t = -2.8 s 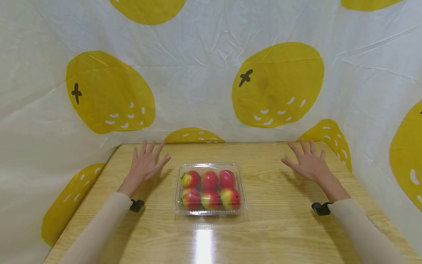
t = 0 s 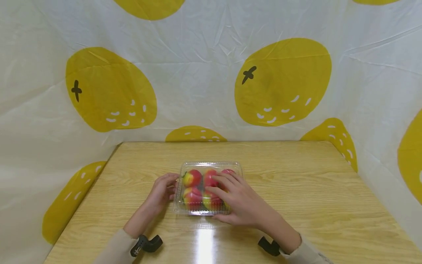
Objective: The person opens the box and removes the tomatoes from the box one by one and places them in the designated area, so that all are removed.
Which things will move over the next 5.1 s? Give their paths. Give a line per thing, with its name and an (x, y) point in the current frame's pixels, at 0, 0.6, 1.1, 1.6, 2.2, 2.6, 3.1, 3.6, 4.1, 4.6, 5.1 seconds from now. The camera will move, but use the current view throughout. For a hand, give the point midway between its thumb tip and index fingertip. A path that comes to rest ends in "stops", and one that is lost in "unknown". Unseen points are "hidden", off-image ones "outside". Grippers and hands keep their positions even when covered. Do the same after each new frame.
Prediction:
left hand: (182, 178) (183, 177) (184, 178) (183, 181) (181, 187) (183, 197) (185, 202) (185, 202) (186, 202) (186, 203) (183, 198)

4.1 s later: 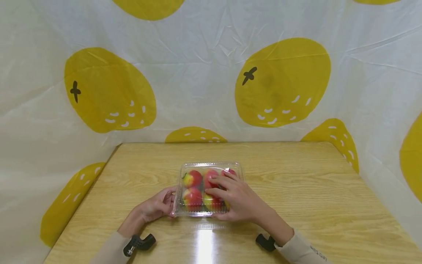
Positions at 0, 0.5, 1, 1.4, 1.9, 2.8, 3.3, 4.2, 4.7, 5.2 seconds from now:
left hand: (186, 204) (186, 205) (183, 199) (185, 195) (181, 187) (183, 181) stops
right hand: (213, 206) (214, 206) (213, 205) (214, 203) (213, 204) (214, 205) (225, 203) (227, 202) (229, 201) (231, 201)

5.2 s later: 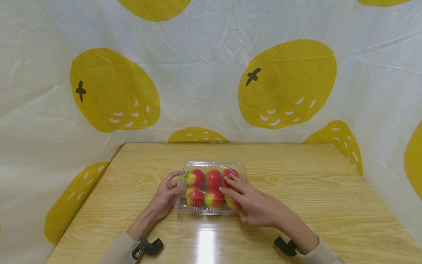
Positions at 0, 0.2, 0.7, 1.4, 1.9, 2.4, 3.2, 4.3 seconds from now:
right hand: (234, 201) (234, 201) (237, 197) (238, 196) (239, 195) (237, 195) (237, 189) (242, 171)

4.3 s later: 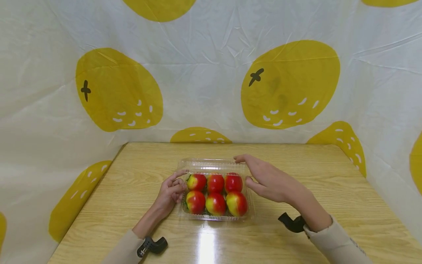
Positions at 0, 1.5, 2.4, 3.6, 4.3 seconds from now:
right hand: (245, 171) (249, 144) (250, 134) (250, 133) (249, 137)

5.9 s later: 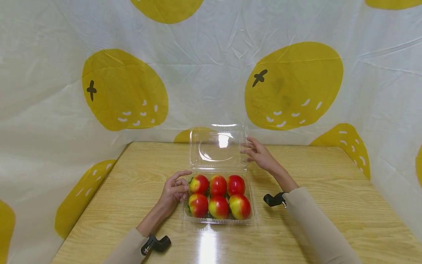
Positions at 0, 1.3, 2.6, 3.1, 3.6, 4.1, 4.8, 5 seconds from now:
right hand: (250, 144) (251, 146) (250, 151) stops

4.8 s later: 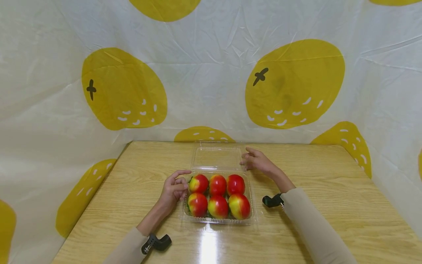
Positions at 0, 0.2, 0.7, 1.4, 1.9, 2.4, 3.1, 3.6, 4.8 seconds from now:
right hand: (250, 153) (250, 153) (251, 152) (252, 150) (242, 163) (237, 179) (237, 186) (236, 185) (239, 197)

